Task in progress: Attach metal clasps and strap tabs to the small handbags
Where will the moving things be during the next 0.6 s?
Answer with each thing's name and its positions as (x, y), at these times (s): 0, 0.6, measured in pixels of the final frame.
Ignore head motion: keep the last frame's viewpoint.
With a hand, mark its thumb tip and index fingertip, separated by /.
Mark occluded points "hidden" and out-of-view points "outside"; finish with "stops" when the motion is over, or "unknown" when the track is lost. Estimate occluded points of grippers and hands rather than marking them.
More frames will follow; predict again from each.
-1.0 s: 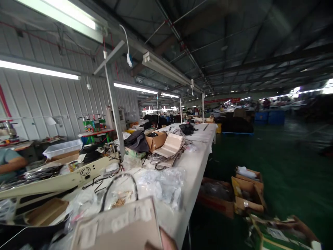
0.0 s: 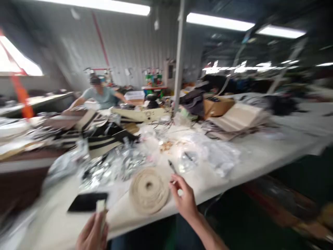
right hand: (171, 186)/(170, 178) (144, 204)/(145, 197)

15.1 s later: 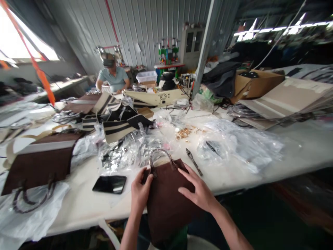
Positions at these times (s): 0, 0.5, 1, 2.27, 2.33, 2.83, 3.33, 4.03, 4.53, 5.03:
brown handbag panel with handle: (169, 198) (168, 190) (167, 183) (173, 192) (173, 193) (173, 196) (172, 193) (163, 176) (169, 192) (169, 192)
small gold metal clasp: hidden hidden hidden hidden hidden hidden hidden (170, 176) (172, 181) (175, 187)
left hand: (153, 174)/(149, 168) (139, 135)/(131, 125) (152, 177)/(149, 171) (154, 174)/(149, 169) (154, 174)/(149, 169) (154, 174)/(149, 169) (153, 174)/(149, 168) (151, 176)/(145, 166) (171, 186)/(174, 174) (173, 188)/(178, 185)

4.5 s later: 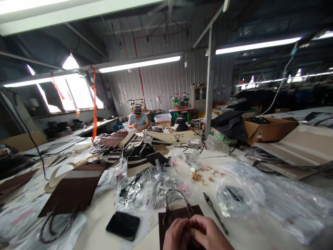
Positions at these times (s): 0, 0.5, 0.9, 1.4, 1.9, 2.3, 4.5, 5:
small gold metal clasp: (189, 228) (192, 236) (199, 239) (198, 244) (196, 244) outside hidden outside
left hand: (188, 238)/(190, 223) (190, 236)/(195, 234) (194, 241)/(197, 237) (197, 246)/outside (196, 246)/(197, 249) outside unknown
right hand: (188, 229)/(189, 233) (194, 236)/(190, 233) (200, 242)/(195, 237) (205, 244)/(200, 249) (202, 248)/(199, 246) outside unknown

